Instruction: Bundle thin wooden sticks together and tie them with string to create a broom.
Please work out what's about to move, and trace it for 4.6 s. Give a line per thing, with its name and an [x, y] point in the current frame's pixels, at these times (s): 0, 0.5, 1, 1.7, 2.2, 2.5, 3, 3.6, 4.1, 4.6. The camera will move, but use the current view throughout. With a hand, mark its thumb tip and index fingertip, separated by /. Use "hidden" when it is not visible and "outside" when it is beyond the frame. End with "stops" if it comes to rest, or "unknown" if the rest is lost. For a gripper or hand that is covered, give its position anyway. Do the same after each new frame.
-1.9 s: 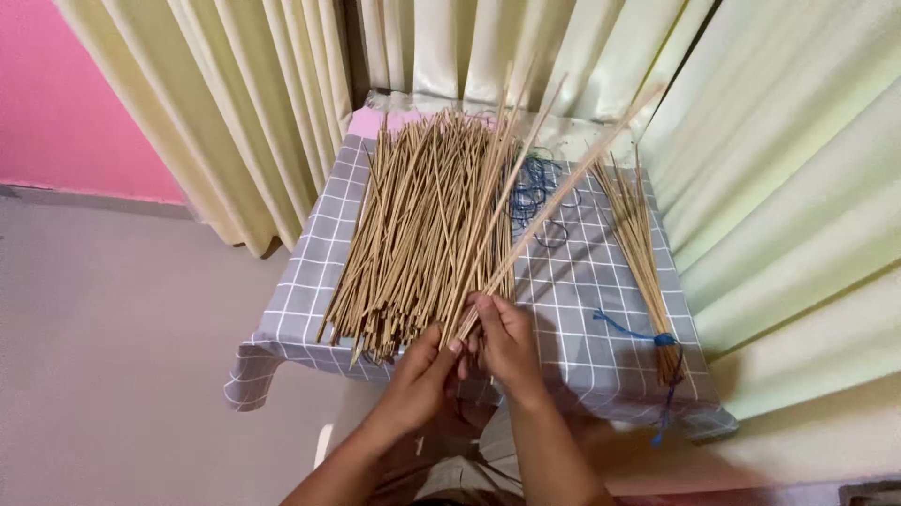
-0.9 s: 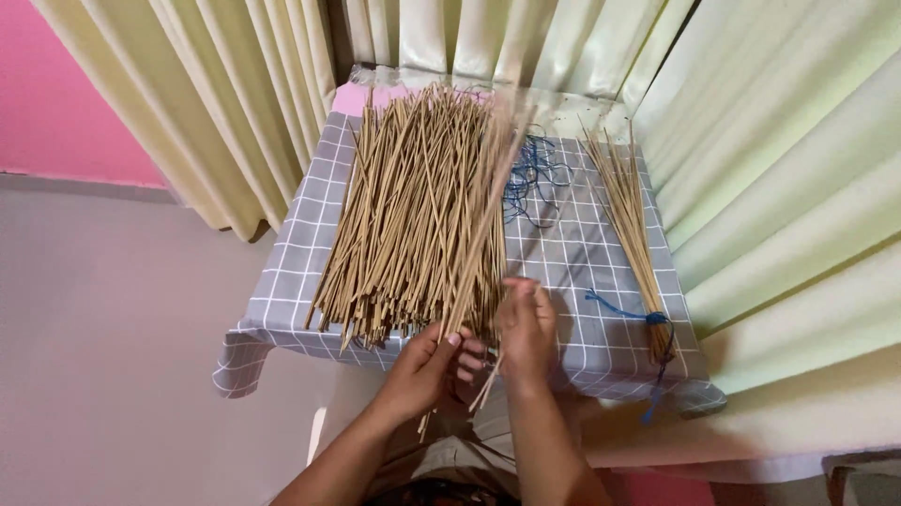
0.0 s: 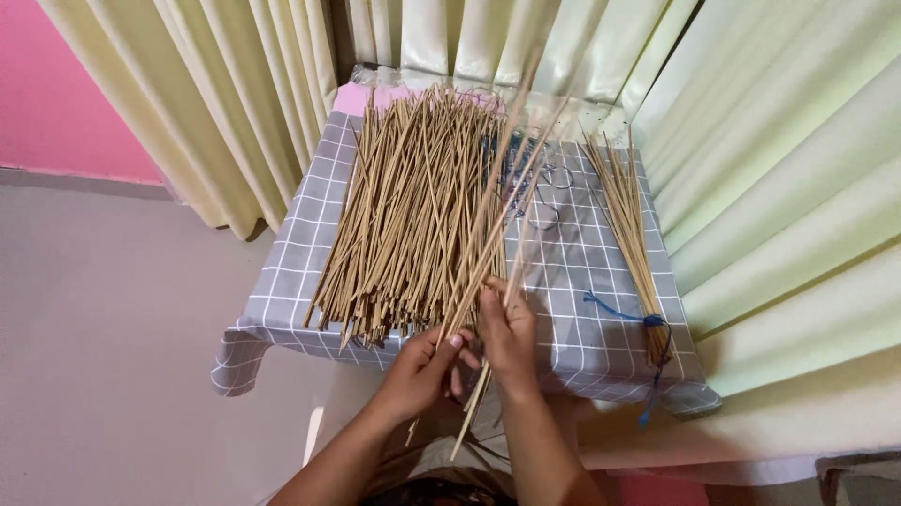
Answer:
bundle of thin wooden sticks: [518, 267] [530, 260] [527, 255] [541, 250] [550, 246] [526, 253] [543, 252] [699, 179] [638, 158] [647, 164]
left hand: [458, 338]/[476, 340] [454, 334]/[469, 338] [453, 332]/[469, 343] [456, 334]/[473, 342] [452, 334]/[474, 336] [462, 345]/[456, 379] [488, 375]/[499, 368] [337, 213]/[317, 222] [357, 211]/[349, 224] [361, 216]/[345, 226]
right hand: [489, 292]/[484, 278] [501, 292]/[488, 295] [489, 294]/[485, 299] [499, 293]/[484, 294] [506, 290]/[497, 306] [484, 298]/[482, 303] [497, 295]/[488, 316] [651, 184]/[645, 201] [584, 235]/[567, 254] [591, 238]/[575, 255]

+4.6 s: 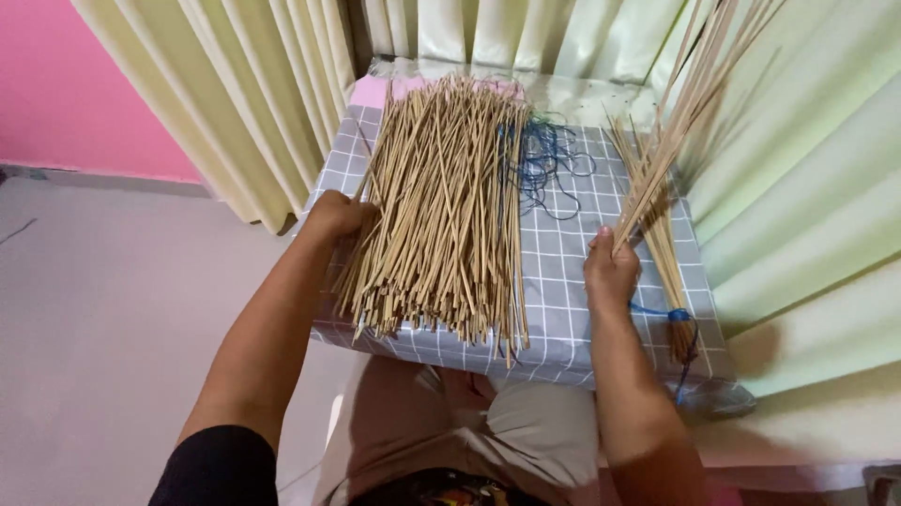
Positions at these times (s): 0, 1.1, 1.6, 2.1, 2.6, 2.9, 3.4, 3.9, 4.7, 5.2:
bundle of thin wooden sticks: [669, 148] [671, 144] [664, 144] [665, 142] [678, 136] [555, 168] [579, 162] [587, 171] [599, 178] [586, 182]
handful of thin wooden sticks: hidden [355, 196] [345, 180] [340, 180] [325, 146] [470, 224] [453, 220] [456, 236] [465, 236] [476, 238]
left hand: [371, 209]/[357, 219] [378, 213]/[363, 218] [371, 202]/[356, 214] [348, 196]/[336, 208] [334, 193]/[338, 205] [459, 275]/[455, 314] [453, 278]/[462, 294] [455, 275]/[464, 305] [451, 288]/[457, 317] [459, 291]/[466, 320]
right hand: [607, 228]/[590, 246] [613, 226]/[595, 244] [610, 226]/[593, 244] [611, 225]/[592, 245] [609, 226]/[588, 240] [484, 261]/[479, 252] [508, 257]/[492, 259] [482, 262]/[470, 267] [508, 259]/[500, 263] [472, 268]/[478, 262]

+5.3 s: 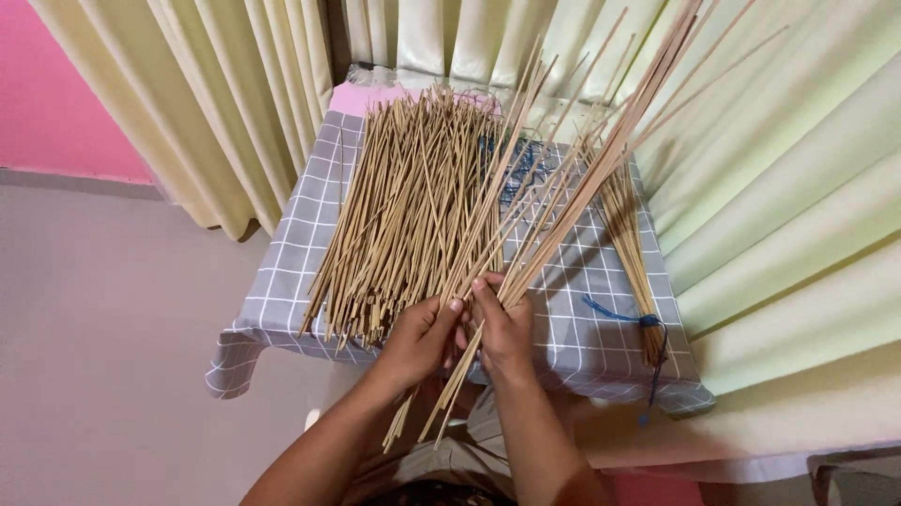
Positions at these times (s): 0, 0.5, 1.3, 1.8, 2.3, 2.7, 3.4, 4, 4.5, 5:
bundle of thin wooden sticks: [581, 197] [583, 199] [595, 213] [579, 204] [582, 204] [579, 206] [587, 206] [582, 210] [587, 210] [737, 196]
handful of thin wooden sticks: [476, 242] [485, 238] [484, 238] [499, 239] [484, 242] [485, 247] [485, 251] hidden hidden hidden
left hand: [455, 302]/[463, 327] [464, 307]/[466, 337] [457, 308]/[459, 338] [460, 318]/[451, 345] [457, 310]/[459, 339] [454, 304]/[454, 344] [453, 309]/[454, 354] [460, 317]/[454, 359] [466, 330]/[463, 371] [375, 305]/[381, 313]
right hand: [472, 278]/[477, 272] [486, 271]/[482, 316] [499, 272]/[491, 283] [479, 281]/[478, 283] [489, 279]/[484, 278] [499, 270]/[480, 301] [497, 276]/[491, 271] [483, 280]/[484, 277] [484, 278]/[479, 281] [695, 180]/[679, 199]

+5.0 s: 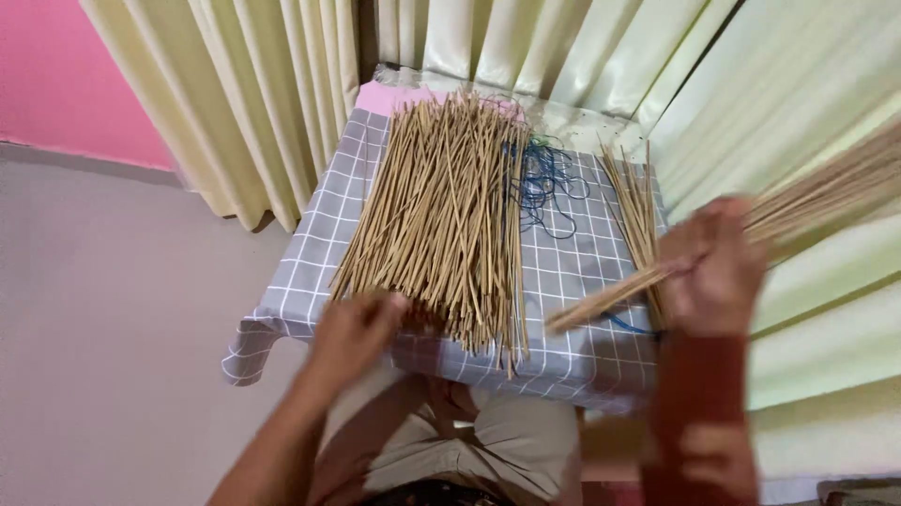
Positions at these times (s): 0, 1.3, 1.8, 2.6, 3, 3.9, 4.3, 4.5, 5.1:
bundle of thin wooden sticks: [774, 218] [731, 208] [734, 208] [599, 180] [592, 192] [637, 207] [627, 212] [623, 212] [629, 216]
handful of thin wooden sticks: hidden [361, 205] [319, 223] [495, 240] [507, 247] [498, 248] [513, 247] stops
left hand: [400, 304]/[404, 313] [364, 235]/[351, 239] [321, 254]/[309, 258] [467, 298]/[472, 318] [480, 312]/[492, 331] [476, 312]/[488, 327] [487, 319]/[494, 335] stops
right hand: [731, 200]/[714, 218] [618, 254]/[618, 254] [626, 254]/[621, 252] [518, 277]/[504, 272] [500, 287]/[497, 288] [528, 286]/[517, 294] [512, 289]/[506, 292] stops

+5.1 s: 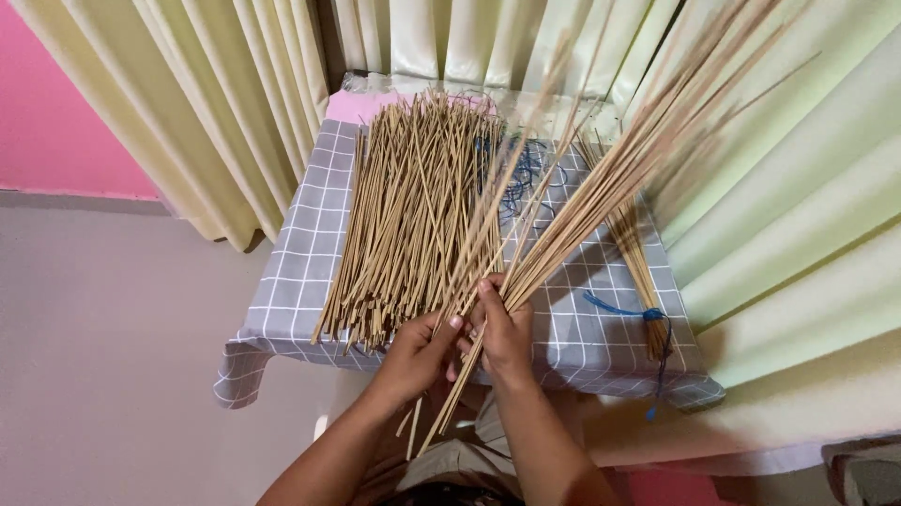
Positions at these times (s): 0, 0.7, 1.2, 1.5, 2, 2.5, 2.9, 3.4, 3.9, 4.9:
bundle of thin wooden sticks: [594, 197] [592, 196] [573, 194] [580, 196] [586, 193] [584, 194] [580, 198] [609, 203] [756, 137] [686, 181]
left hand: [458, 316]/[466, 336] [453, 317]/[467, 337] [459, 322]/[465, 352] [456, 322]/[465, 350] [449, 319]/[460, 350] [456, 320]/[459, 367] [458, 328]/[456, 369] [479, 358]/[466, 382] [391, 331]/[386, 367] [341, 245]/[340, 248]
right hand: [486, 281]/[481, 284] [490, 278]/[485, 277] [479, 285]/[474, 289] [475, 286]/[469, 295] [486, 280]/[474, 284] [482, 277]/[469, 299] [482, 282]/[476, 295] [488, 292]/[484, 294] [701, 121]/[711, 136] [582, 245]/[584, 252]

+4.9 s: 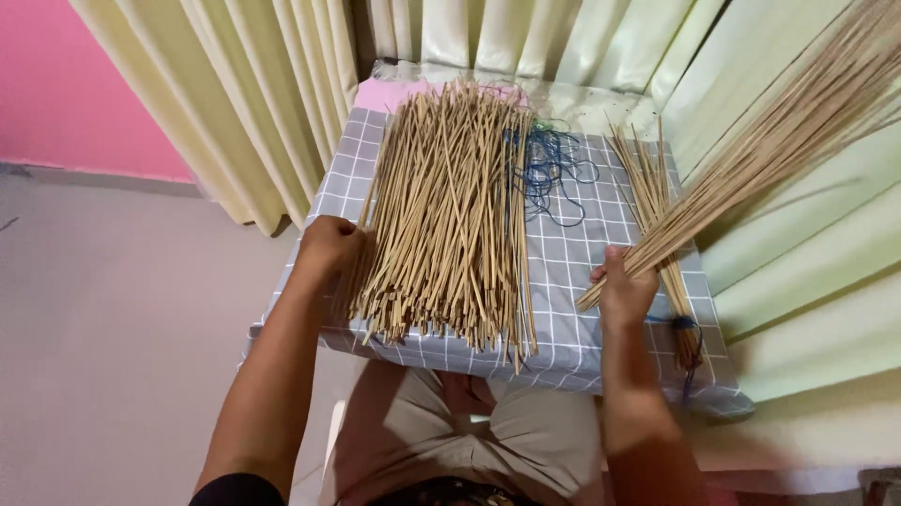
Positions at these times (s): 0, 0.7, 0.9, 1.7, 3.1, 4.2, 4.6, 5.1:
bundle of thin wooden sticks: [732, 183] [710, 185] [624, 180] [643, 190] [668, 204] [707, 164] [687, 177] [675, 210]
left hand: [364, 234]/[363, 237] [418, 260]/[419, 265] [492, 310]/[495, 310] [486, 317]/[493, 318] [506, 360]/[510, 329] [359, 228]/[355, 228] [437, 265]/[436, 256] [493, 301]/[492, 293]
right hand: [612, 246]/[614, 253] [582, 252]/[580, 255] [512, 281]/[506, 298] [512, 289]/[509, 285] [524, 282]/[524, 286] [597, 250]/[597, 255] [553, 260]/[556, 247] [522, 276]/[517, 273]

